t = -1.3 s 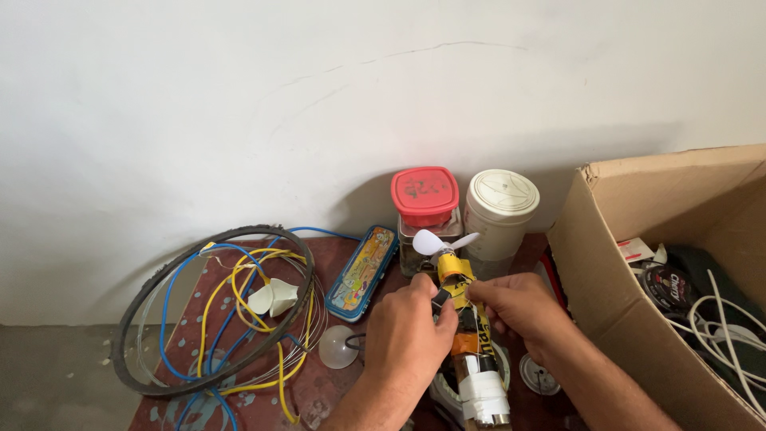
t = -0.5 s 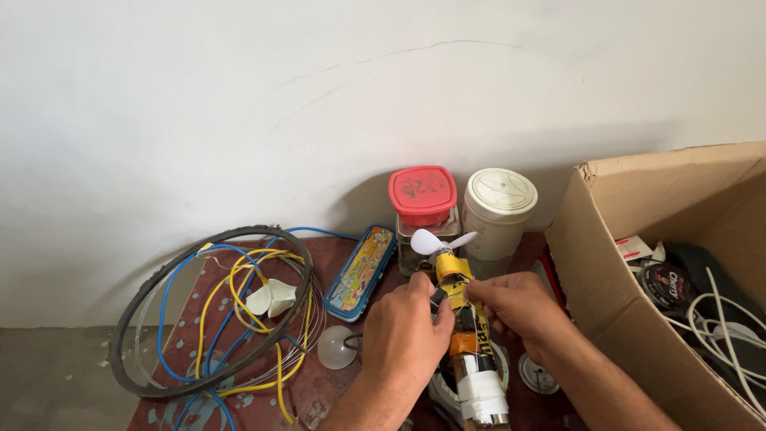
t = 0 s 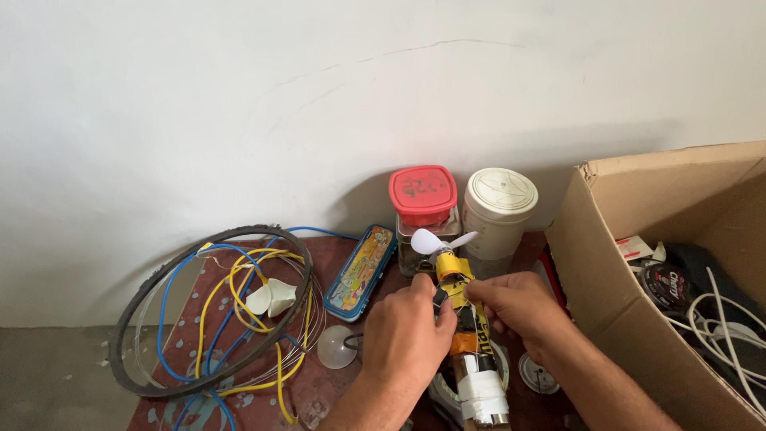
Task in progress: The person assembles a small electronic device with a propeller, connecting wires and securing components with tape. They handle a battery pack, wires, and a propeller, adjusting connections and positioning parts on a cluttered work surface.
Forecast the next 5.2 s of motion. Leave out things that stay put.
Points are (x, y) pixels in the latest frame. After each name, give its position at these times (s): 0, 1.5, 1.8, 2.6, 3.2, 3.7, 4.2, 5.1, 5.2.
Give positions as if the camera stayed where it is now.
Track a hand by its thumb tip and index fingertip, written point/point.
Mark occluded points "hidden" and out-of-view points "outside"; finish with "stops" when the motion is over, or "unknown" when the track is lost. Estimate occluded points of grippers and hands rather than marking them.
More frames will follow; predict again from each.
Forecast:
left hand: (450, 303)/(429, 296) (452, 304)/(432, 299) (452, 303)/(431, 295) (452, 305)/(433, 295) (452, 309)/(436, 297) (447, 300)/(429, 290) (437, 299)/(424, 296) stops

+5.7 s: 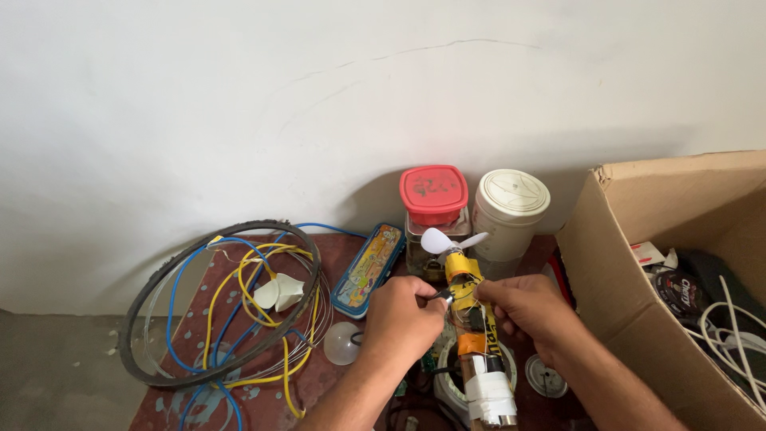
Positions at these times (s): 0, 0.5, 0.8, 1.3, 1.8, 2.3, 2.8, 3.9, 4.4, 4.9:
left hand: (444, 301)/(432, 297) (445, 300)/(434, 301) (445, 300)/(437, 302) (448, 302)/(435, 300) (448, 300)/(437, 299) (452, 301)/(438, 292) (454, 298)/(441, 285) stops

